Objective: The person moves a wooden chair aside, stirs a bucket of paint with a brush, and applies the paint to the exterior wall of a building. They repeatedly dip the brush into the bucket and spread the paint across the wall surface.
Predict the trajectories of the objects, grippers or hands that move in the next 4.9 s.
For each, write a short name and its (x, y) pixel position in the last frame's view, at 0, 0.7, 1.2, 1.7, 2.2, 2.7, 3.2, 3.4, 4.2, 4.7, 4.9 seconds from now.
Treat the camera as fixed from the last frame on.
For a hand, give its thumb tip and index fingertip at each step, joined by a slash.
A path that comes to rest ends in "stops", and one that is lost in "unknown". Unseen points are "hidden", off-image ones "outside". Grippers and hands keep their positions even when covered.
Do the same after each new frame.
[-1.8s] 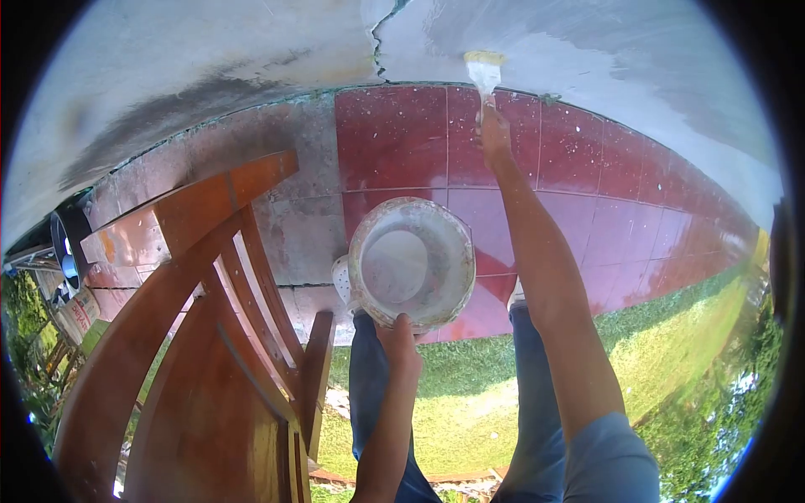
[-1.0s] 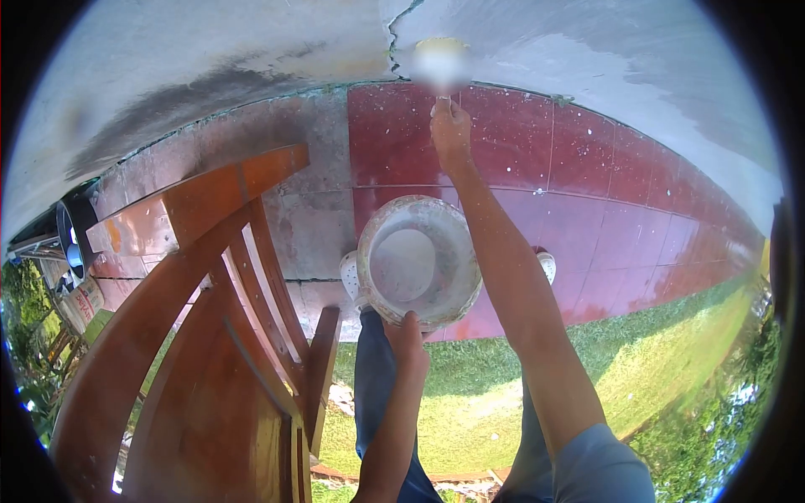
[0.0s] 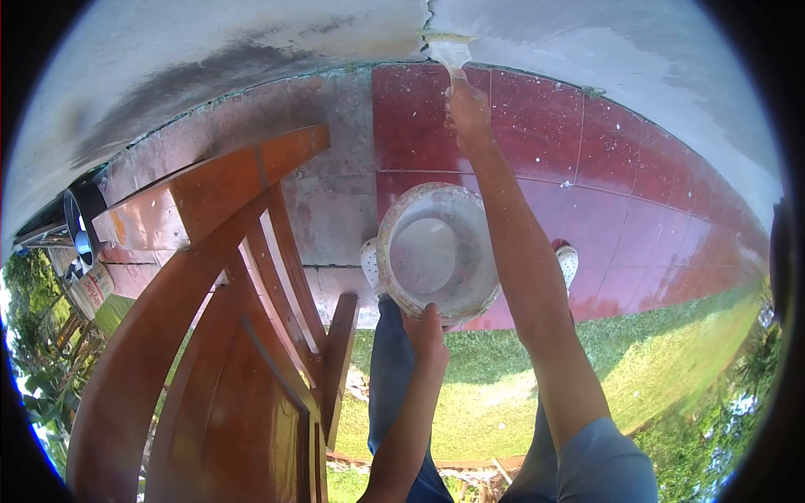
paint-stained plastic bucket: (439, 254) (438, 251) (438, 251) (438, 249) (438, 248) (440, 243) (463, 251) (464, 251) (468, 252) (451, 244) (451, 244)
wide white paintbrush: (452, 60) (447, 65) (459, 30) (475, 34) (448, 62) (484, 184) (474, 229) (476, 233) (479, 282) (520, 160) (566, 93)
left hand: (436, 309)/(412, 290) (435, 306)/(411, 288) (435, 304)/(413, 287) (437, 304)/(410, 285) (436, 303)/(409, 285) (433, 302)/(406, 283) (453, 304)/(425, 286) unknown
right hand: (459, 70)/(448, 93) (452, 82)/(441, 106) (460, 59)/(444, 77) (475, 61)/(448, 89) (454, 76)/(439, 97) (521, 204)/(515, 210) (488, 238)/(499, 233) (486, 243)/(498, 238) (501, 292)/(504, 286) (537, 200)/(527, 193) (572, 122)/(561, 116)

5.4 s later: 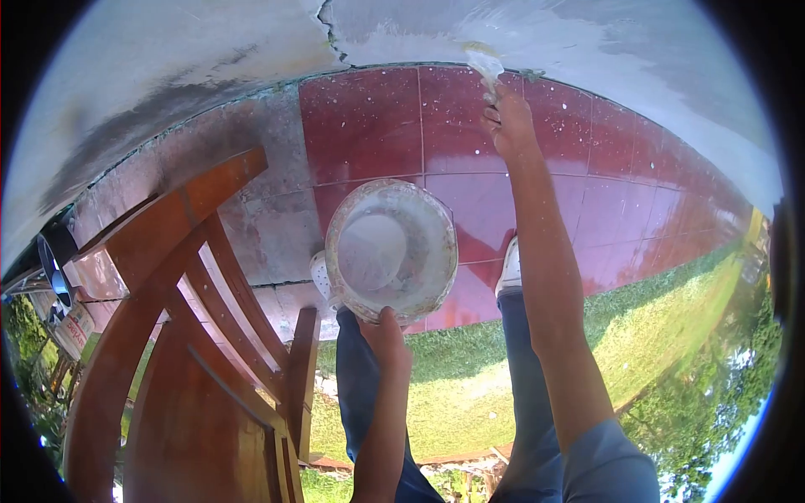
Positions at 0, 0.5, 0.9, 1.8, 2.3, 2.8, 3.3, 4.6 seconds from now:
paint-stained plastic bucket: (391, 251) (391, 249) (396, 244) (404, 248) (407, 249) (411, 249) stops
wide white paintbrush: (487, 69) (575, 25) (458, 69) (510, 59) (607, 39) (597, 57) (523, 80) (708, 94)
left hand: (390, 310)/(361, 295) (388, 307)/(360, 291) (389, 304)/(359, 290) (397, 305)/(372, 289) (399, 304)/(373, 287) (401, 303)/(376, 286) (401, 302)/(379, 287) (406, 303)/(384, 288)
right hand: (502, 83)/(488, 82) (549, 58)/(536, 46) (466, 83)/(455, 88) (519, 73)/(509, 83) (588, 60)/(571, 65) (615, 81)/(596, 91) (537, 88)/(529, 102) (698, 124)/(677, 120)

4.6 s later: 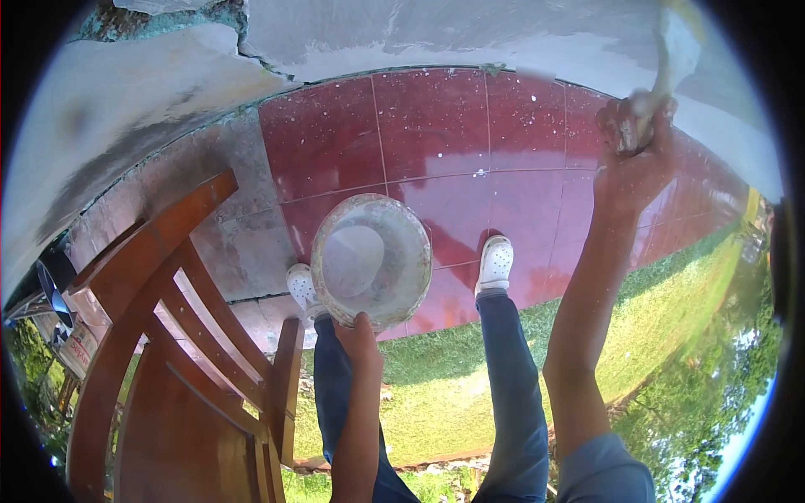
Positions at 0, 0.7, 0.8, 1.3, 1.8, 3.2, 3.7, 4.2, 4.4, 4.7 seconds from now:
paint-stained plastic bucket: (371, 262) (369, 263) (368, 262) (352, 261) (350, 259) (343, 253) (338, 259) (341, 262) (349, 263) (358, 263)
wide white paintbrush: (670, 60) (460, 32) (503, 35) (377, 79) (413, 13) (412, 71) (319, 90) (367, 256) (358, 247) (345, 260)
left hand: (364, 316)/(345, 301) (362, 316)/(343, 301) (360, 315)/(341, 302) (349, 316)/(326, 303) (348, 314)/(328, 299) (345, 310)/(324, 299) (341, 313)/(321, 304) (344, 318)/(319, 305) (349, 319)/(327, 304) (356, 321)/(332, 303)
right hand: (661, 101)/(631, 99) (474, 62)/(453, 92) (502, 63)/(460, 94) (381, 92)/(376, 108) (404, 46)/(385, 65) (422, 83)/(428, 68) (326, 109)/(325, 108) (389, 253)/(388, 247) (379, 257)/(381, 247) (369, 269)/(373, 261)

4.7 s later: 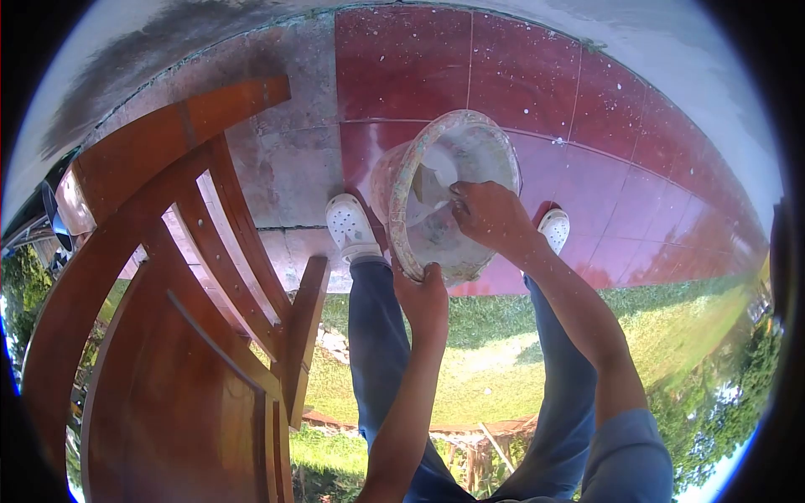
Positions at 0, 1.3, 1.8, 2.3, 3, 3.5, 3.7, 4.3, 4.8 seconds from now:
paint-stained plastic bucket: (447, 197) (408, 190) (412, 183) (403, 187) (400, 183) (402, 182) (400, 181) (394, 183) (390, 184)
wide white paintbrush: (434, 190) (491, 11) (577, 40) (394, 17) (511, 20) (451, 16) (414, 2) (409, 5) (409, 12)
left hand: (432, 267)/(402, 240) (413, 256)/(383, 245) (412, 250)/(383, 239) (402, 250)/(373, 240) (402, 250)/(373, 241) (400, 247)/(371, 239) (399, 249)/(368, 238) (393, 252)/(367, 241) (391, 252)/(365, 241)
right hand: (462, 207)/(466, 198) (487, 21)/(484, 20) (585, 59)/(592, 53) (405, 30)/(404, 31) (489, 26)/(486, 24) (453, 23)/(445, 25) (425, 4)/(416, 5) (422, 18)/(409, 18) (416, 19)/(414, 21)

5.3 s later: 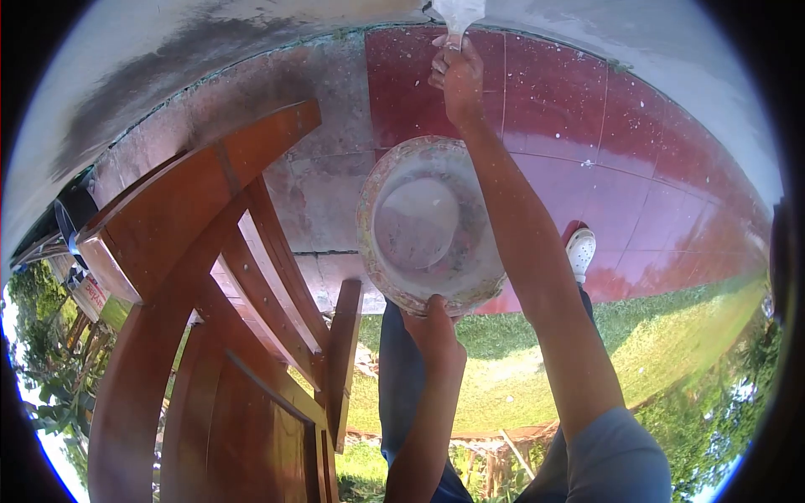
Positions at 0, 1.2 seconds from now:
paint-stained plastic bucket: (435, 226) (399, 240)
wide white paintbrush: (458, 15) (524, 16)
left hand: (441, 297)/(410, 280) (411, 303)/(386, 291)
right hand: (450, 46)/(441, 48) (528, 21)/(499, 37)

